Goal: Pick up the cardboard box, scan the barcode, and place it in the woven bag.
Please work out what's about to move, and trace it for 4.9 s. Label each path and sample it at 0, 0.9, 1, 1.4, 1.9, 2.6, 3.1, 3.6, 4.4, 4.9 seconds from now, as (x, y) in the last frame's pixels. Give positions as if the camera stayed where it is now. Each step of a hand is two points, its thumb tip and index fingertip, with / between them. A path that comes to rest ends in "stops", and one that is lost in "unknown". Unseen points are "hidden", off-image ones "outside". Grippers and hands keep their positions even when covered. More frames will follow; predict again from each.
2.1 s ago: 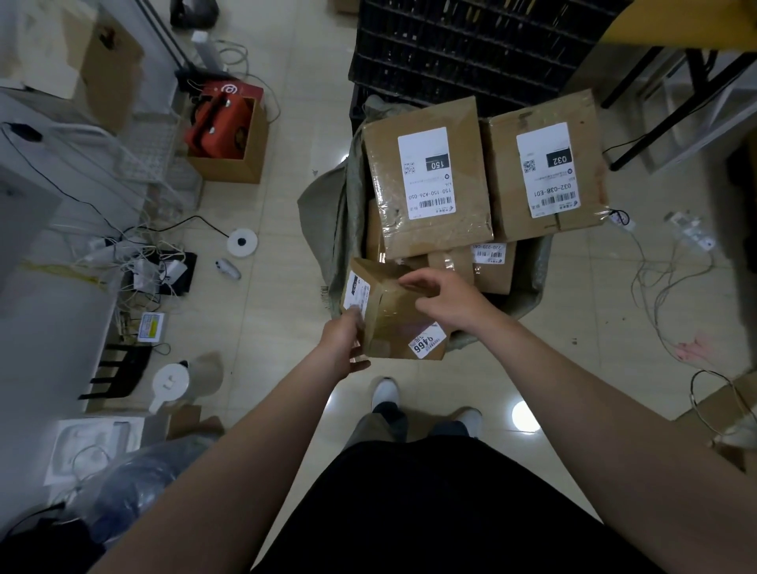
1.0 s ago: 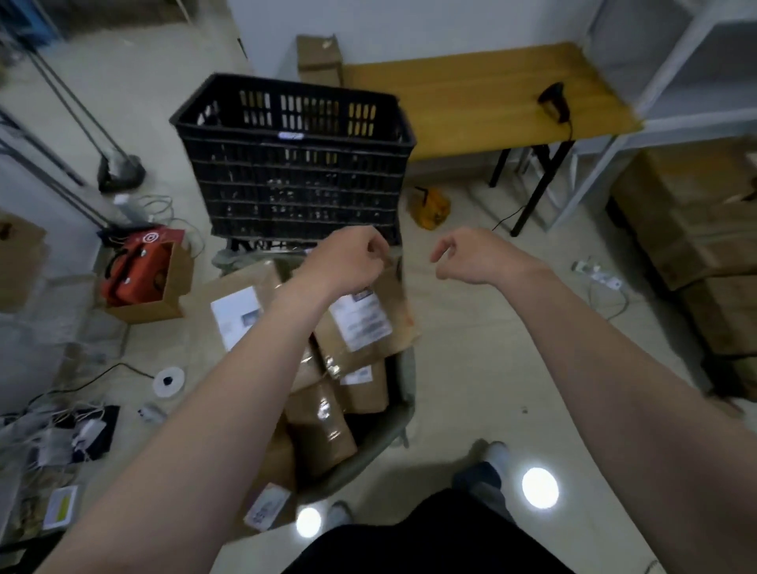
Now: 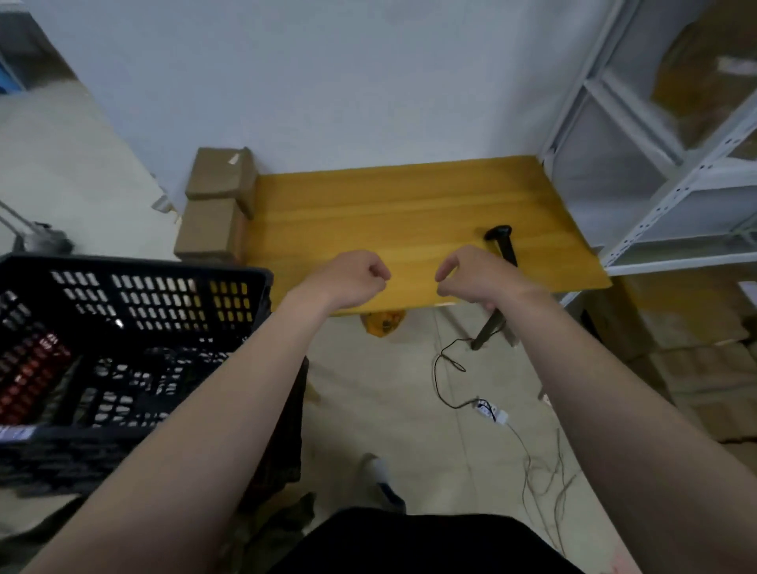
cardboard box with orange-logo label: (222, 178) (222, 178) (222, 178) (220, 169) (272, 175) (381, 158) (401, 172) (405, 194) (416, 191) (407, 186)
black corded barcode scanner: (503, 243) (503, 243) (503, 243) (503, 243) (503, 243) (503, 243) (503, 243) (503, 243) (460, 198) (431, 177)
left hand: (383, 275)/(392, 277) (321, 168)/(309, 157) (300, 161)/(283, 152) (251, 163)/(228, 155) (272, 181)/(252, 164) (350, 149)/(357, 155) (370, 159)/(370, 181) (399, 197)/(372, 206) (402, 210)/(394, 223) (368, 196)/(369, 203)
right hand: (438, 287)/(434, 285) (351, 155)/(351, 158) (338, 155)/(339, 160) (294, 163)/(296, 169) (295, 164)/(298, 162) (413, 135)/(409, 145) (439, 164)/(432, 190) (468, 213)/(482, 205) (449, 192)/(449, 195) (417, 172)/(420, 176)

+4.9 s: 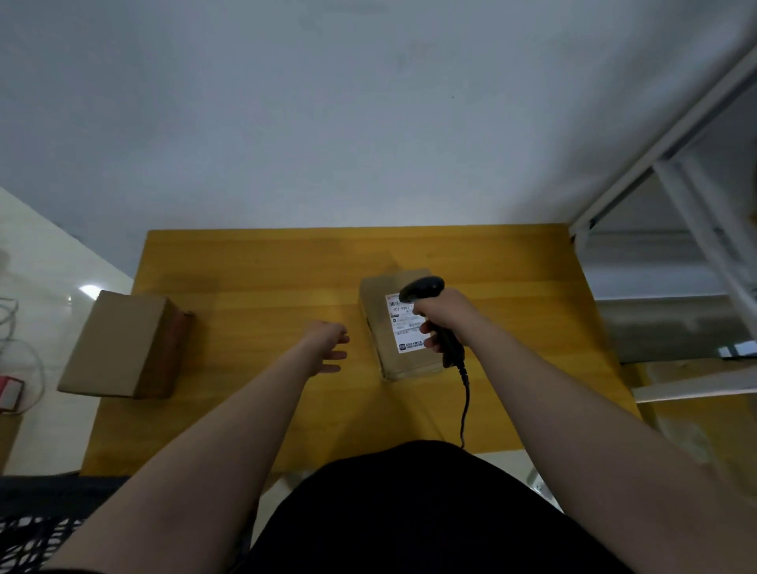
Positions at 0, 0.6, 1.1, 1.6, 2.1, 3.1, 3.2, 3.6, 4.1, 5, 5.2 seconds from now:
cardboard box with orange-logo label: (402, 325) (402, 325) (414, 319) (413, 317) (415, 316) (428, 473) (439, 536) outside hidden hidden hidden
black corded barcode scanner: (436, 314) (440, 312) (500, 342) (494, 350) (497, 337) (496, 349) stops
left hand: (343, 329)/(345, 335) (344, 337)/(347, 342) (399, 319)/(367, 323) (404, 320)/(365, 324) (409, 321)/(369, 324) (402, 472)/(366, 441) (405, 522)/(364, 489) outside unknown
right hand: (417, 313)/(420, 315) (419, 310)/(422, 313) (486, 338)/(489, 340) (495, 350)/(500, 345) (484, 330)/(479, 309) (486, 467)/(476, 441) (503, 516)/(490, 481) outside outside unknown

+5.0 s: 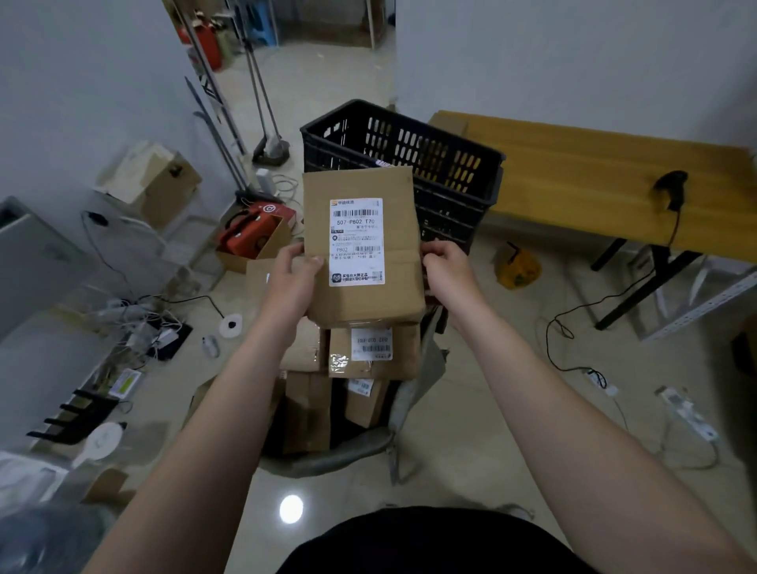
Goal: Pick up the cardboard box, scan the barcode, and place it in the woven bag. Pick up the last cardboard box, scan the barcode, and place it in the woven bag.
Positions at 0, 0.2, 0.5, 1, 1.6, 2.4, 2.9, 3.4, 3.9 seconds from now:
cardboard box with orange-logo label: (363, 246) (350, 259) (350, 256) (345, 266) (350, 261) hidden hidden hidden hidden
cardboard box with yellow-corner label: (448, 123) (448, 123) (448, 123) (448, 123) (448, 123) (448, 123) (448, 123) (449, 125) (526, 141)
left hand: (314, 255)/(305, 244) (307, 269)/(302, 257) (310, 263)/(299, 253) (305, 270)/(299, 263) (428, 177)/(418, 149) (632, 151)/(625, 148) (544, 114)/(538, 114) (470, 124)/(443, 118) (519, 125)/(502, 141)
right hand: (428, 258)/(418, 247) (414, 270)/(407, 259) (410, 273)/(407, 262) (408, 278)/(411, 267) (515, 241)/(507, 232) (686, 157)/(678, 158) (596, 119)/(591, 123) (525, 124)/(522, 127) (540, 125)/(538, 143)

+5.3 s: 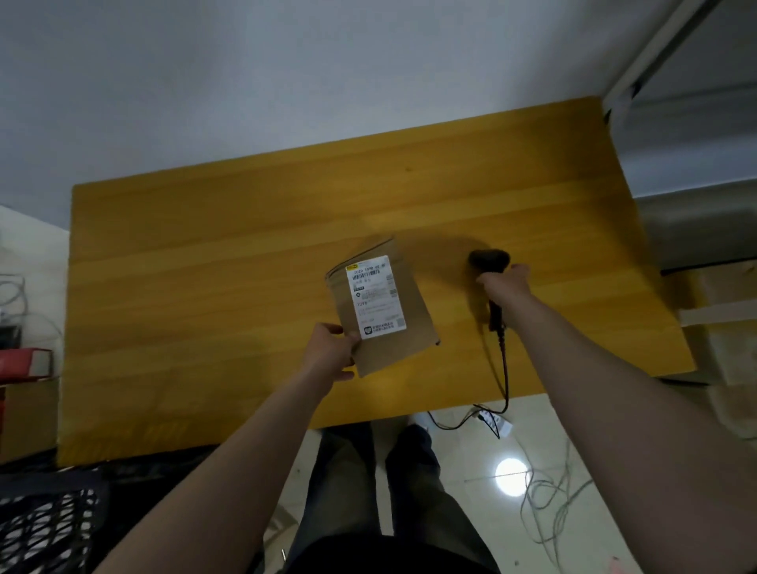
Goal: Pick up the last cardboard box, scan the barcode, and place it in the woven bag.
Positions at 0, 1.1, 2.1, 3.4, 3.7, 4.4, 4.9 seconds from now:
cardboard box with yellow-corner label: (382, 307) (375, 307) (384, 294) outside hidden hidden hidden
black corded barcode scanner: (492, 283) (412, 287) (496, 287) (491, 296) stops
left hand: (355, 332)/(340, 332) (356, 320)/(359, 282) (381, 310)/(332, 289) outside outside unknown
right hand: (483, 286)/(513, 272) (389, 288)/(390, 292) (488, 289)/(485, 288) outside outside unknown

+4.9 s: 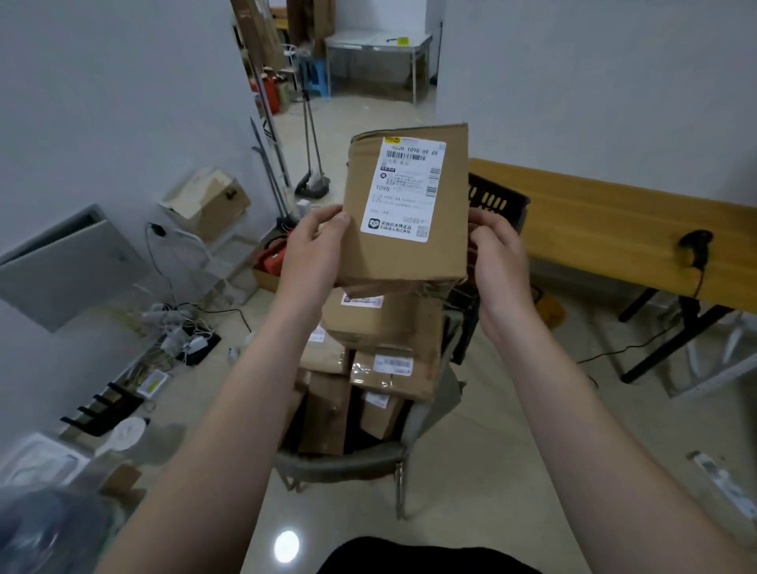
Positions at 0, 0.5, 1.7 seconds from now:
cardboard box with yellow-corner label: (405, 207) (241, 251) (284, 325)
left hand: (340, 211)/(347, 208) (185, 262)/(196, 261) (250, 341)/(247, 332)
right hand: (474, 230)/(460, 212) (282, 266)/(285, 252) (313, 372)/(322, 342)

